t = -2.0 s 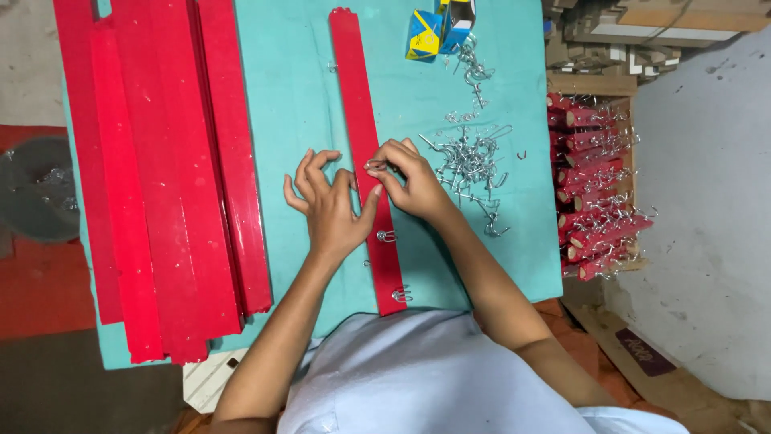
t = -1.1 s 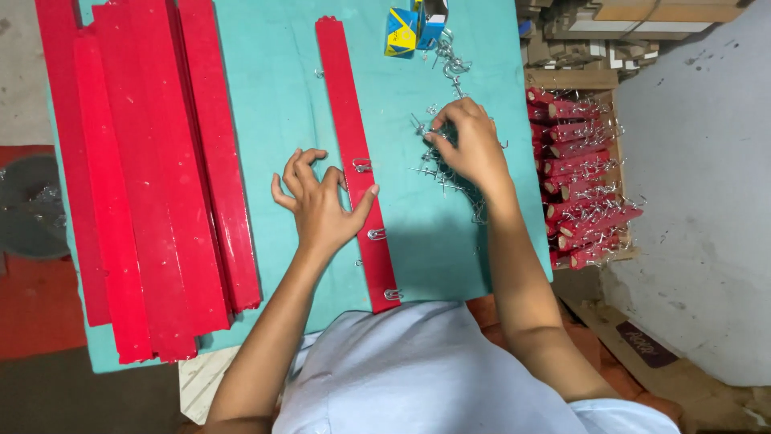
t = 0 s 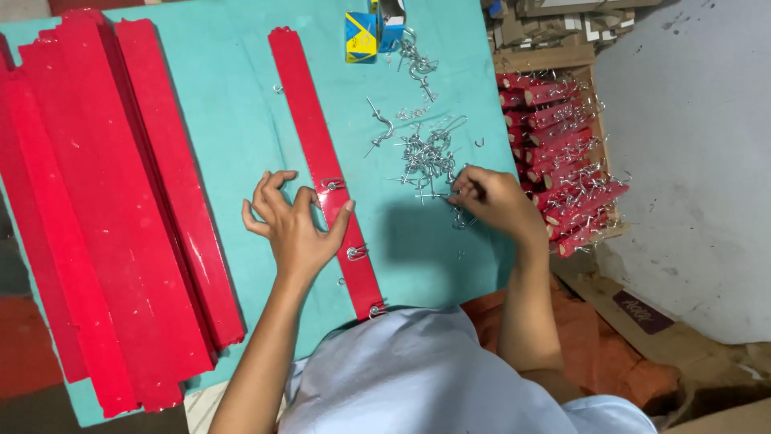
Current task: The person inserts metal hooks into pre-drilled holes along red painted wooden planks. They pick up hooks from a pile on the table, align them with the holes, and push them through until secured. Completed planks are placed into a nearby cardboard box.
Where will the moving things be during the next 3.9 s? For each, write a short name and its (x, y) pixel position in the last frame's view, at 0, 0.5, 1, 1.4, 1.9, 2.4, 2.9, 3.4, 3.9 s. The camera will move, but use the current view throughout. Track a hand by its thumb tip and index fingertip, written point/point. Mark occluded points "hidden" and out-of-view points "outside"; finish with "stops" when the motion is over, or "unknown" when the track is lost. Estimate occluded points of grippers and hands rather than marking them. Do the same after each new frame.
metal hook: (455, 199) (369, 145) (320, 112) (323, 109) (314, 104) (306, 107) (312, 109) stops
metal hook: hidden hidden hidden hidden hidden hidden hidden (454, 210) (478, 188)
right hand: (457, 204)/(459, 193) (379, 142)/(377, 132) (323, 111)/(320, 108) (323, 107)/(320, 106) (321, 103)/(319, 108) (313, 115)/(315, 117) (350, 130)/(346, 96) (450, 231)/(458, 221) (476, 204)/(485, 191)

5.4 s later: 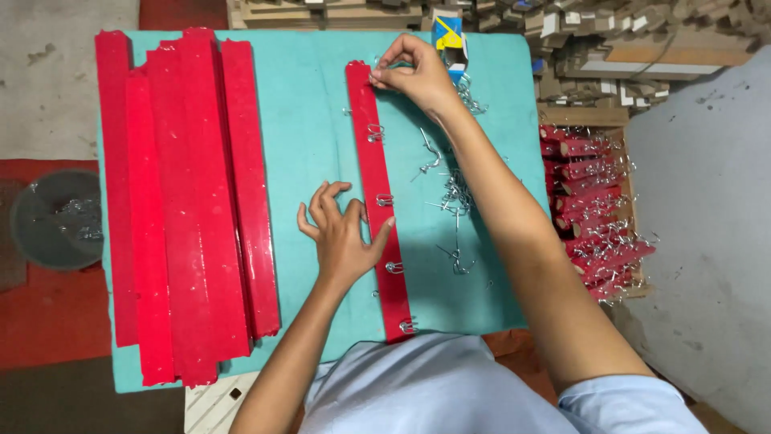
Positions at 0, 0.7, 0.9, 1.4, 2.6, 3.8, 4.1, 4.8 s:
red wooden plank with hooks: (377, 200) (366, 195) (365, 193) (365, 192) (479, 202) (723, 237) (687, 231) (674, 228)
metal hook: (384, 200) (384, 200) (384, 200) (384, 200) (438, 214) (647, 237) (627, 233) hidden
metal hook: (375, 133) (375, 133) (375, 133) (375, 133) (462, 120) (688, 229) (662, 229) hidden
metal hook: (376, 75) (371, 78) (372, 72) (353, 65) hidden (725, 219) (689, 225) hidden
left hand: (390, 218)/(363, 223) (388, 218)/(361, 222) (388, 218)/(363, 222) (389, 217)/(363, 221) (437, 227)/(419, 229) (625, 270)/(614, 246) (603, 252)/(601, 230) (597, 251)/(604, 228)
right hand: (373, 74)/(387, 63) (372, 77)/(373, 78) (377, 72)/(373, 74) (362, 79)/(354, 67) (461, 152)/(454, 128) (659, 230)/(659, 233) (626, 228)/(631, 231) (622, 239)/(625, 236)

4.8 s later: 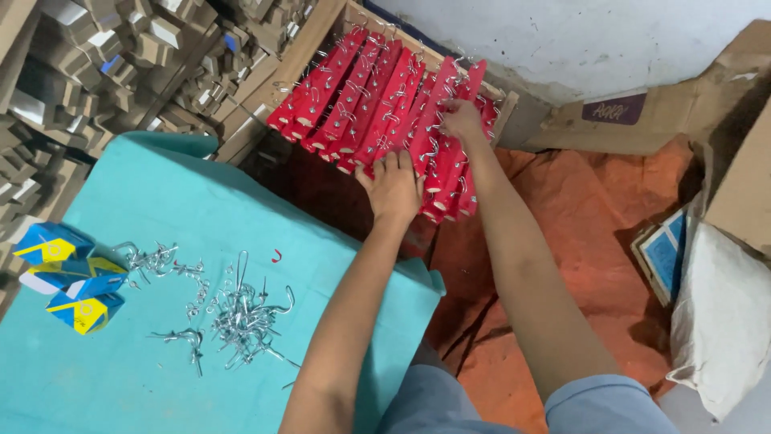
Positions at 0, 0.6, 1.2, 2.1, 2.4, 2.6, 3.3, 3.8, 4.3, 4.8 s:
red wooden plank with hooks: (431, 118) (430, 123) (432, 129) (315, 405) (315, 405) (315, 405) (315, 405) (315, 405) hidden hidden
left hand: (420, 180)/(403, 154) (411, 181)/(408, 151) (409, 194)/(407, 152) (338, 287)/(339, 267) (235, 406)/(230, 381) outside outside outside outside outside
right hand: (442, 112)/(443, 103) (443, 134)/(441, 126) (446, 149)/(442, 136) (408, 198)/(393, 182) (295, 301)/(274, 297) outside outside outside outside outside

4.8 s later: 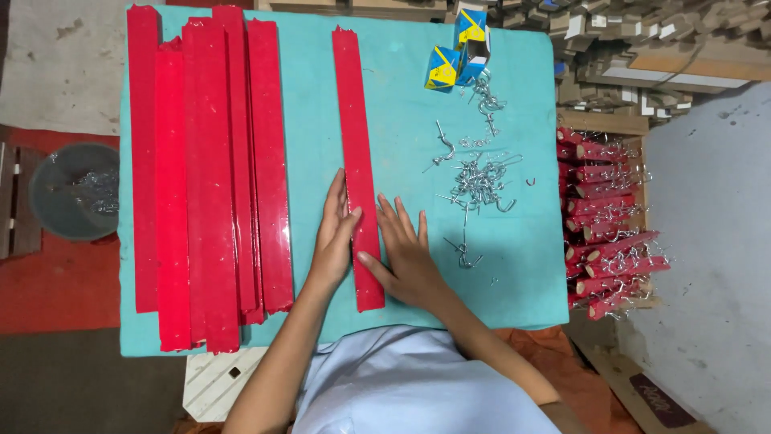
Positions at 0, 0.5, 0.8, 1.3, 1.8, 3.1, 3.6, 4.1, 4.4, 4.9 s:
plain red wooden plank: (358, 171) (368, 167) (370, 167) (391, 166) (395, 167) (394, 165) (391, 162) (393, 169) stops
small metal screw eye: hidden hidden hidden hidden hidden (467, 143) (462, 148) (402, 247) (399, 248) (395, 251)
left hand: (357, 209)/(340, 171) (365, 216)/(356, 168) (389, 217)/(367, 170) (398, 213)/(382, 176) (407, 232)/(388, 185) (396, 253)/(390, 205) (401, 268)/(385, 209) (406, 288)/(384, 223) (407, 290)/(388, 228) (404, 289)/(387, 231)
right hand: (358, 254)/(367, 208) (361, 254)/(373, 204) (373, 264)/(384, 205) (390, 252)/(404, 198) (417, 240)/(409, 211) (472, 143)/(472, 132) (464, 153)/(468, 147) (404, 249)/(402, 238) (402, 249)/(402, 242) (396, 252)/(397, 252)

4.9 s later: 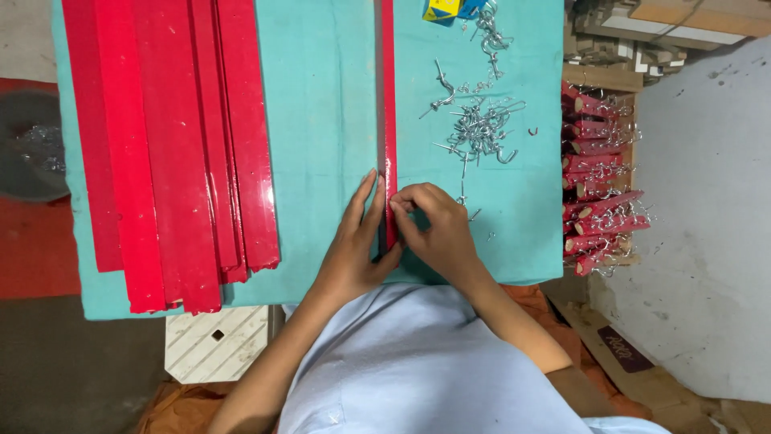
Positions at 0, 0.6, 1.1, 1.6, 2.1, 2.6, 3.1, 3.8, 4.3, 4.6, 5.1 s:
left hand: (400, 244)/(383, 180) (390, 207)/(387, 206) (388, 209)/(387, 212) (393, 208)/(389, 203) (391, 209)/(388, 215) (398, 217)/(387, 199) (396, 220)/(385, 205) (396, 223)/(390, 200) (397, 223)/(385, 197) stops
right hand: (392, 204)/(394, 204) (391, 206)/(398, 209) (398, 202)/(395, 209) (395, 208)/(407, 215) (395, 203)/(395, 208) (392, 202)/(395, 204) (399, 209)/(392, 203) (393, 208)/(399, 213) (400, 207)/(395, 208) (399, 201)/(403, 205) (393, 211)/(394, 206)

